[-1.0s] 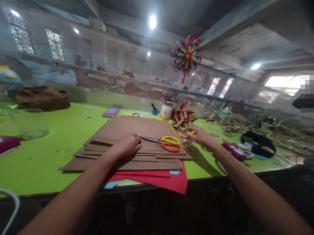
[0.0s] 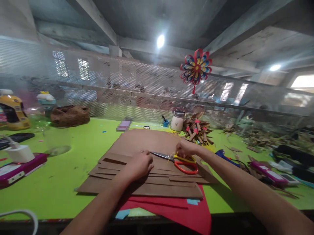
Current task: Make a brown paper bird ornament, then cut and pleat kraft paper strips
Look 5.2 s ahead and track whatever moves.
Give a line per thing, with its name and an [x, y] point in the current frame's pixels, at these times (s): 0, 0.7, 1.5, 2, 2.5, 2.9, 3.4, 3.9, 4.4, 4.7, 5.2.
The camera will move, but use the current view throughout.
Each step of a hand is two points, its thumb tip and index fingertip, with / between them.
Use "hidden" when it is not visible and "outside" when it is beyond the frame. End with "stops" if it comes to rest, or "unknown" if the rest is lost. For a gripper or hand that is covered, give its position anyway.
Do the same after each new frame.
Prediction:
yellow string: [179, 147] [175, 129] [159, 110] [165, 121] [180, 141] [184, 136] [188, 145] [179, 101] [153, 119] [160, 121] [159, 128]
left hand: [154, 164]/[151, 164] [155, 170]/[154, 170] [156, 177]/[158, 177] [154, 181]/[157, 181] [164, 173]/[164, 170] [164, 175]/[165, 169] [162, 171]/[164, 173] [161, 171]/[164, 174] [160, 182]/[164, 172] [161, 180]/[164, 173] [162, 175]/[163, 173]
right hand: [180, 153]/[177, 156] [165, 116]/[167, 117] [155, 100]/[154, 100] [165, 118]/[162, 117] [188, 144]/[187, 146] [183, 126]/[181, 127] [187, 137]/[187, 139] [177, 86]/[177, 85] [151, 110]/[150, 110] [160, 116]/[161, 116] [180, 150]/[176, 147]

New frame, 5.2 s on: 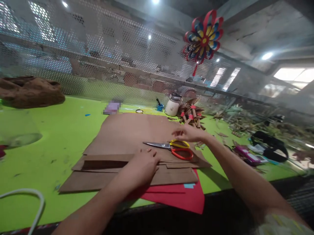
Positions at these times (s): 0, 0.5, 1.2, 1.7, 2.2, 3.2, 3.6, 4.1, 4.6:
red and yellow handled scissors: [173, 148] [174, 153] [194, 137] [195, 146] [197, 149] [217, 147] [229, 156] [251, 166] [261, 164]
left hand: [159, 166]/[160, 163] [160, 164]/[159, 161] [158, 159]/[160, 161] [169, 149]/[167, 141] [188, 137]/[186, 137] [178, 134]/[176, 136] [178, 134]/[177, 132] [221, 164]/[222, 168] outside
right hand: [176, 138]/[172, 136] [185, 160]/[176, 148] [192, 147]/[188, 131] [193, 153]/[190, 145] [193, 155]/[190, 146] [207, 147]/[205, 140] [218, 154]/[216, 149] [231, 155]/[224, 148] [236, 149]/[233, 147]

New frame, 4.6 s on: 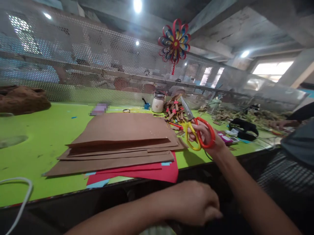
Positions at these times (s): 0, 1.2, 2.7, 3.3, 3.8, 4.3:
red and yellow handled scissors: [194, 127] [192, 137] [195, 153] stops
left hand: [225, 219]/[218, 217] [199, 167]/[192, 171] [154, 157]/[157, 155] [135, 147]/[141, 146] stops
right hand: [194, 126]/[193, 126] [186, 138]/[187, 132] [176, 144]/[178, 145] [173, 135]/[175, 138] [176, 136]/[178, 138] [157, 132]/[156, 129]

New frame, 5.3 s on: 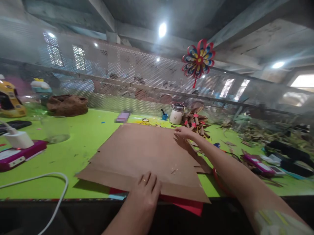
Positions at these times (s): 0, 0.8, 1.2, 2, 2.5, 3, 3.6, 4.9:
brown kraft paper sheet: [145, 160] [158, 166] [168, 172] [163, 171] [141, 173] [142, 169] stops
left hand: [153, 194]/[161, 182] [176, 224]/[182, 209] outside/[208, 234] [190, 181]/[194, 174] [166, 170]/[164, 159] stops

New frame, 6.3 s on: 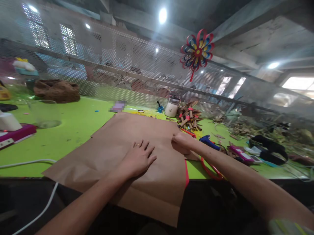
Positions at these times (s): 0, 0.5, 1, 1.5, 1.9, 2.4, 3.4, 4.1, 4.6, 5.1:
brown kraft paper sheet: hidden [133, 159] [132, 158] [131, 156] [132, 154] [131, 152] [137, 162] [134, 149] [143, 142] [146, 133]

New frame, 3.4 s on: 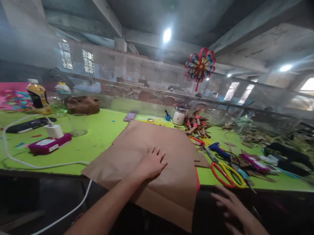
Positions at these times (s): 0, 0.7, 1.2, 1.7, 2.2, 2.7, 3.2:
brown kraft paper sheet: [151, 164] [149, 153] [157, 146] [158, 139] [158, 139] [158, 137] [160, 143]
left hand: [168, 162]/[166, 153] [167, 157]/[164, 147] [145, 174]/[152, 158] unknown
right hand: [226, 215]/[214, 196] [193, 190]/[179, 178] [199, 166]/[190, 162] [198, 157]/[194, 156] [198, 160]/[191, 153] [194, 149]/[190, 147] [195, 156]/[190, 151]

